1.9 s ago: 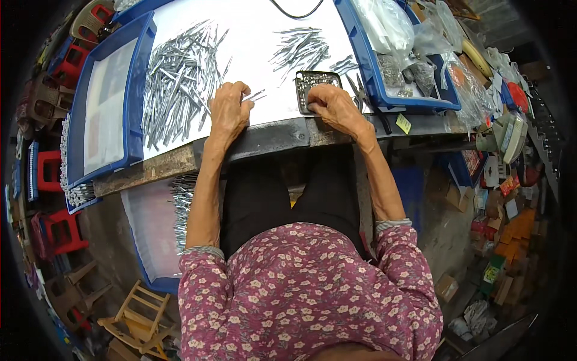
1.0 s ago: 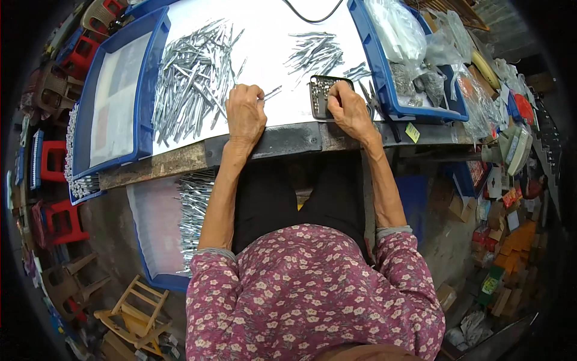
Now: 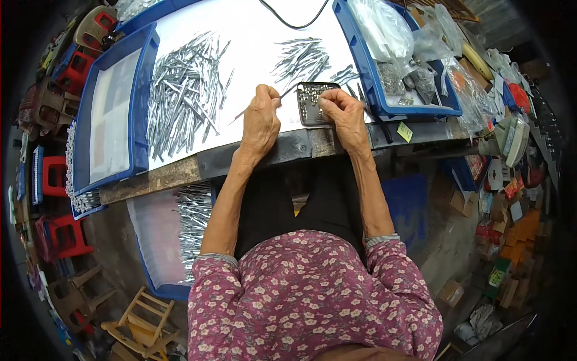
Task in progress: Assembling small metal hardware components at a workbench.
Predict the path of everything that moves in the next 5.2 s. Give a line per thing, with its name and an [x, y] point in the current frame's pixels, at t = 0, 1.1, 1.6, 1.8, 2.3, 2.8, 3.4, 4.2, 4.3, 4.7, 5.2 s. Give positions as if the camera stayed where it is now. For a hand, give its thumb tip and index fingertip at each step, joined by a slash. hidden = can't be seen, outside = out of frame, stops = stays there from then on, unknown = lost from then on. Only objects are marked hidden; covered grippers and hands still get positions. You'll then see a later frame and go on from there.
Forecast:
thin flat silver metal strip: [284, 94] [317, 106] [310, 102] [311, 101] [312, 101] [312, 102] [315, 104] [314, 105] [315, 105] [306, 103] [298, 105]
left hand: [274, 100]/[274, 98] [313, 114]/[319, 110] [307, 104]/[310, 102] [307, 104]/[309, 102] [306, 105]/[309, 106] [309, 107]/[309, 104] [315, 111]/[313, 108] [307, 112]/[308, 111] [305, 111]/[306, 112] [299, 112]/[302, 113] [292, 114]/[291, 113]
right hand: [321, 102]/[320, 102] [329, 92]/[329, 93] [317, 99]/[319, 96] [317, 99]/[318, 94] [319, 101]/[321, 97] [318, 103]/[321, 101] [321, 107]/[326, 103] [319, 107]/[326, 99] [322, 108]/[326, 98] [323, 106]/[322, 101] [310, 109]/[311, 105]

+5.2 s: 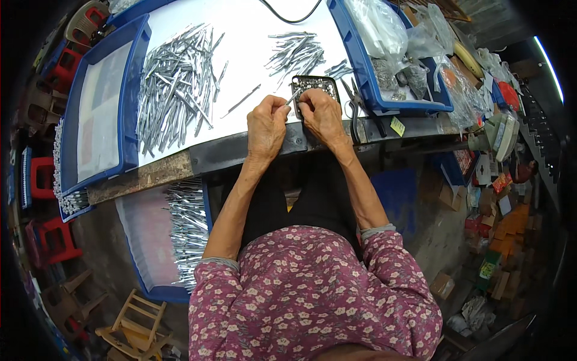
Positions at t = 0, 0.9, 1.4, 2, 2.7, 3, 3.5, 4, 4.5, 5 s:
thin flat silver metal strip: [292, 98] [299, 97] [303, 93] [303, 94] [302, 94] [302, 96] [298, 92] [304, 89] [301, 91] [301, 97]
left hand: [286, 107]/[285, 107] [294, 104]/[297, 102] [297, 101]/[299, 99] [299, 100]/[301, 95] [298, 99]/[299, 96] [297, 99]/[299, 98] [294, 98]/[298, 98] [299, 95]/[302, 94] [296, 95]/[301, 94] [298, 101]/[304, 101]
right hand: [303, 103]/[305, 99] [312, 100]/[312, 97] [317, 99]/[313, 92] [308, 100]/[308, 97] [306, 100]/[309, 94] [306, 101]/[313, 89] [303, 97]/[308, 86] [308, 89]/[310, 85] [307, 85]/[303, 83] [308, 89]/[314, 78]

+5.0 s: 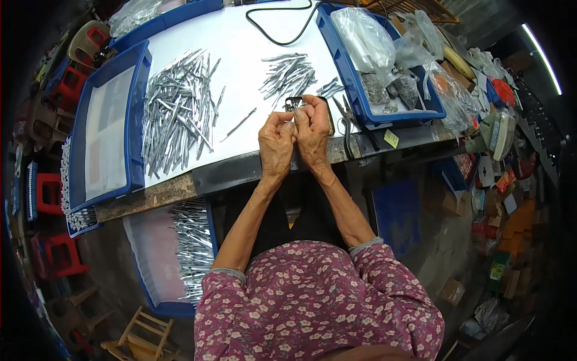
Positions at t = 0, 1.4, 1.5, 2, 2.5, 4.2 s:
thin flat silver metal strip: [294, 117] [273, 80] [267, 84] hidden hidden hidden
thin flat silver metal strip: [239, 125] [239, 125] [239, 125] [239, 125] hidden [245, 109]
left hand: [291, 122]/[297, 122] [268, 88]/[271, 79] [267, 98]/[265, 81] [268, 97]/[271, 75] [272, 79]/[284, 63] [235, 122]/[236, 117]
right hand: [300, 110]/[305, 98] [316, 158]/[314, 144] [320, 152]/[318, 138] [302, 164]/[302, 153] [297, 176]/[295, 166] [315, 124]/[314, 120]

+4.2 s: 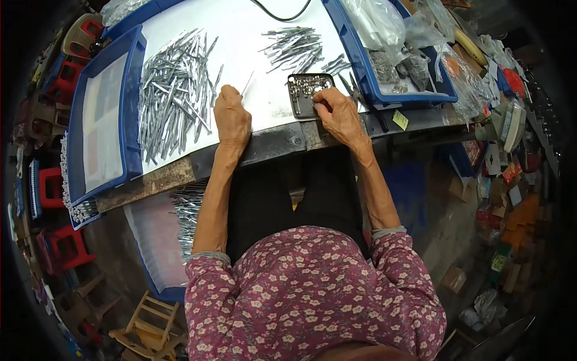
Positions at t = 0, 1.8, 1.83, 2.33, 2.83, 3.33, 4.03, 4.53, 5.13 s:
thin flat silver metal strip: [244, 88] [318, 82] [318, 84] [318, 82] [317, 82] [317, 91] [311, 92] [310, 93] [306, 96]
left hand: [235, 101]/[236, 97] [312, 101]/[310, 92] [313, 101]/[310, 92] [308, 92]/[306, 99] [307, 91]/[302, 101] [307, 99]/[301, 112] [305, 100]/[309, 99] [305, 104]/[306, 100] [300, 103]/[301, 101]
right hand: [320, 103]/[319, 98] [317, 92]/[313, 92] [316, 92]/[313, 93] [315, 92]/[313, 91] [314, 95]/[311, 95] [321, 106]/[317, 103] [318, 96]/[315, 99] [314, 96]/[311, 99] [311, 100]/[309, 102]

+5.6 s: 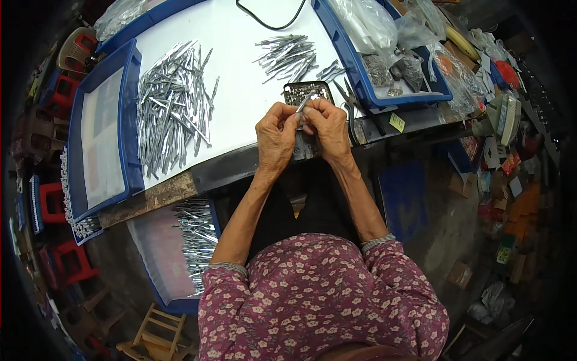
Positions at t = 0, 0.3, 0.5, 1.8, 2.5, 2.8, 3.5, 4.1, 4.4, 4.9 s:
thin flat silver metal strip: [302, 106] [302, 107] [300, 107] [300, 110] [291, 109] [287, 109] [287, 106] stops
left hand: [298, 114]/[298, 115] [297, 115]/[298, 114] [295, 114]/[296, 115] [293, 117]/[294, 117] [284, 117]/[284, 120] [282, 119]/[281, 118] [281, 115]/[284, 112] stops
right hand: [305, 110]/[302, 110] [306, 108]/[302, 111] [306, 108]/[301, 112] [304, 113]/[303, 119] [302, 115]/[304, 113] [298, 115]/[300, 111] [300, 107]/[305, 104] [302, 108]/[307, 107] [302, 105]/[306, 103] [290, 109]/[293, 102]

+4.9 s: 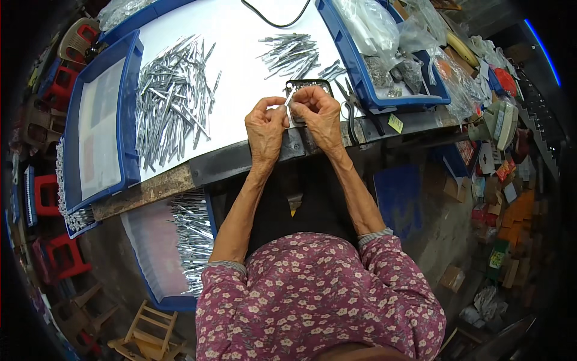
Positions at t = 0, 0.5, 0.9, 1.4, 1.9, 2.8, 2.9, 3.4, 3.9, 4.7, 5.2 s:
thin flat silver metal strip: [288, 99] [287, 102] [292, 99] [290, 96] [290, 91] [288, 95] [287, 95] [288, 93] [292, 89] [299, 95] [300, 97]
left hand: [285, 108]/[286, 104] [284, 108]/[286, 103] [287, 107]/[290, 104] [284, 102]/[288, 100] [284, 100]/[287, 97] [282, 105]/[284, 103] [281, 105]/[282, 103] [282, 104]/[278, 96] [285, 100]/[281, 88] [290, 108]/[292, 98] [294, 106]/[297, 103]
right hand: [292, 105]/[296, 98] [292, 105]/[295, 100] [297, 104]/[304, 89] [294, 99]/[299, 89] [300, 90]/[296, 91] [291, 97]/[295, 86] [293, 95]/[295, 85] [293, 95]/[296, 80] [292, 95]/[295, 75] [305, 98]/[307, 83] [308, 98]/[310, 87]

